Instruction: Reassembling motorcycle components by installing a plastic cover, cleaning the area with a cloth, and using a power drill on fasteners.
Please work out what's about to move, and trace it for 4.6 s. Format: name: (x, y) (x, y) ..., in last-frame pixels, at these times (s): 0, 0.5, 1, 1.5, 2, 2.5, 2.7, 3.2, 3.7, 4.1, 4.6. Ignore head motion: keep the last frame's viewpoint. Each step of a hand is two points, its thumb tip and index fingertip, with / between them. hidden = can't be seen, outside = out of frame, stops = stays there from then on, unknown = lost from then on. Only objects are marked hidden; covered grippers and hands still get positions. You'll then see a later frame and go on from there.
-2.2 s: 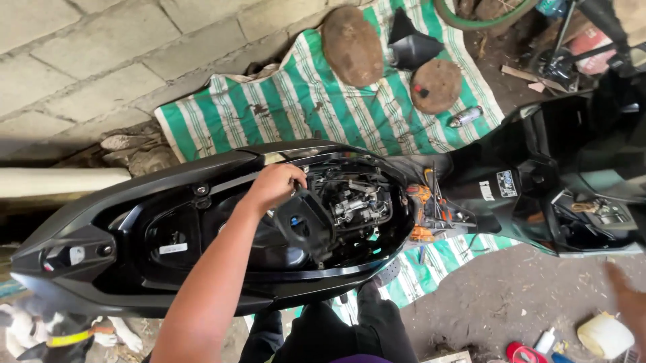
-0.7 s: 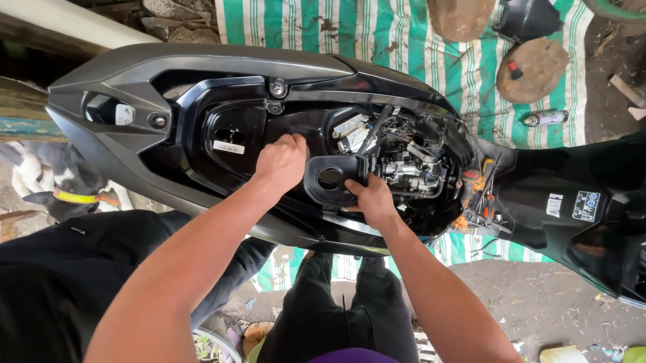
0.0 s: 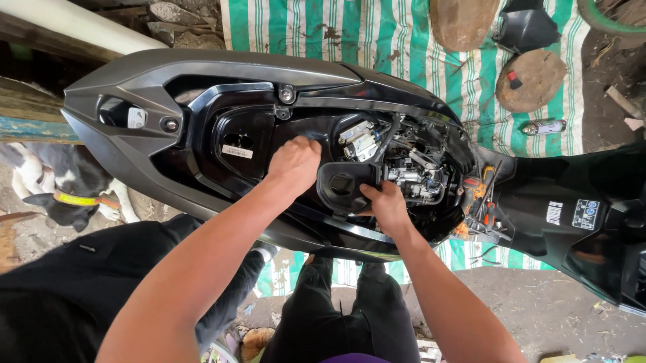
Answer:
black plastic cover with round hole: (345, 186) (306, 154) (304, 156) (306, 157) (305, 154) (319, 147) stops
round silver fuel cap: hidden (264, 117) (276, 148) (287, 149) (298, 149) (307, 150) (314, 159) (312, 154) stops
left hand: (308, 163)/(306, 151) (288, 114)/(274, 114) (292, 163)/(279, 138) (285, 160)/(285, 135) (289, 149)/(286, 121) (311, 160)/(308, 136) (312, 174)/(314, 143) (322, 162)/(312, 140) (318, 157)/(297, 137) (314, 164)/(314, 143) (315, 161)/(296, 144)
right hand: (360, 186)/(366, 184) (318, 164)/(321, 156) (314, 179)/(341, 141) (315, 174)/(319, 140) (312, 174)/(317, 143) (312, 176)/(318, 144) (340, 186)/(348, 161) (403, 248)/(410, 234) (413, 268)/(415, 257) (418, 277)/(421, 268) (425, 278)/(427, 271)

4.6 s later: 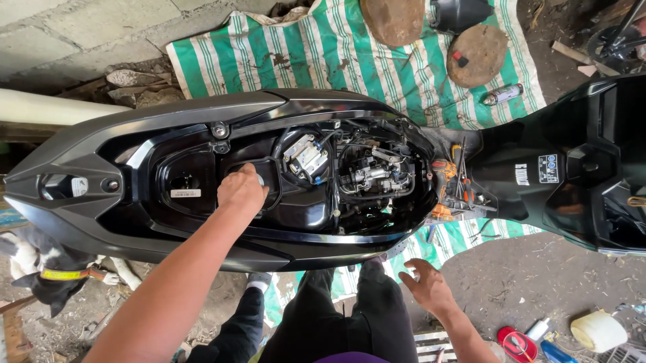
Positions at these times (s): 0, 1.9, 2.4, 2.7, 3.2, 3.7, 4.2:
orange cordless drill: (441, 189) (449, 192) (471, 194) stops
gray-purple cloth: hidden (438, 194) (438, 194) (438, 194) (449, 204) (465, 225) (314, 154)
right hand: (402, 273)/(406, 265) (437, 198)/(444, 197) (463, 208)/(470, 201) (448, 203)/(452, 208) (457, 221)/(460, 219) (486, 225)/(483, 230) (298, 187)/(312, 167)

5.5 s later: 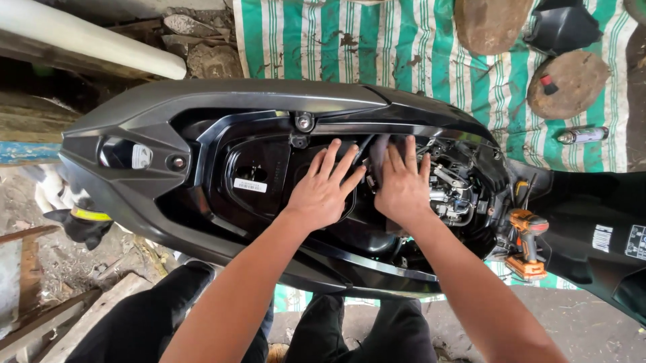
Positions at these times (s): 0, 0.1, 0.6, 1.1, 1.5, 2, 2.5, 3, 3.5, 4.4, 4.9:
gray-purple cloth: (385, 153) (385, 150) (465, 240) (400, 181) (410, 173) (436, 247) (437, 253) (491, 307) (555, 272) (507, 225) (507, 225)
left hand: (340, 194)/(363, 167) (340, 191)/(359, 165) (334, 202)/(310, 177) (332, 204)/(312, 178) (333, 202)/(311, 178) (417, 260)/(405, 215) (397, 257)/(389, 217) (410, 288)/(401, 243) (403, 291)/(386, 247) (399, 291)/(380, 248) (408, 286)/(389, 248)
right hand: (384, 193)/(385, 152) (386, 186)/(379, 149) (485, 230)/(477, 213) (386, 206)/(379, 189) (426, 197)/(412, 191) (468, 259)/(461, 238) (482, 259)/(475, 251) (585, 330)/(557, 300) (645, 307)/(643, 292) outside/(474, 351) outside

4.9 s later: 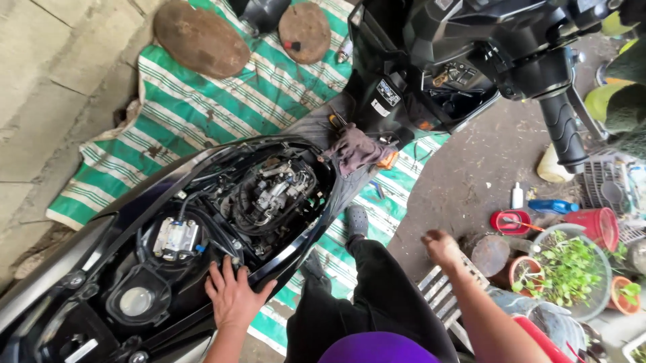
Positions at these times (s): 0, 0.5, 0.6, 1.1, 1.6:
gray-purple cloth: (355, 150) (355, 150) (351, 149) (369, 143) (364, 153)
left hand: (273, 282)/(244, 272) (277, 279)/(247, 270) (275, 280)/(248, 268) (248, 294)/(244, 286) (275, 287)/(244, 278)
right hand: (423, 237)/(426, 232) (357, 157)/(368, 144) (353, 149)/(366, 127) (387, 141)/(387, 136) (377, 169)/(381, 161)

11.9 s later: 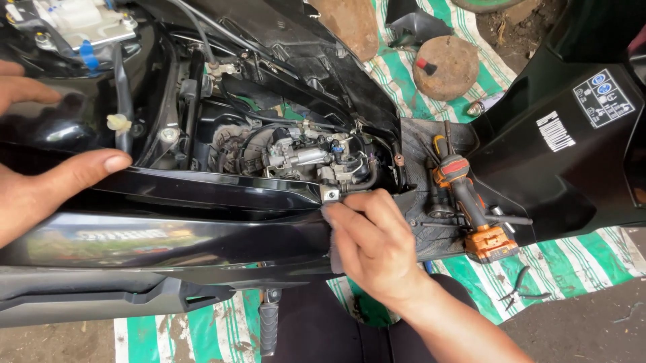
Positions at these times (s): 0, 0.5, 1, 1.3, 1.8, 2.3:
gray-purple cloth: (336, 242) (351, 240) (344, 235) (331, 246) stops
right hand: (342, 212)/(332, 205) (360, 190)/(359, 189) (333, 188)/(340, 186) (330, 189)/(329, 196) (337, 190)/(332, 187) (334, 184)/(330, 189)

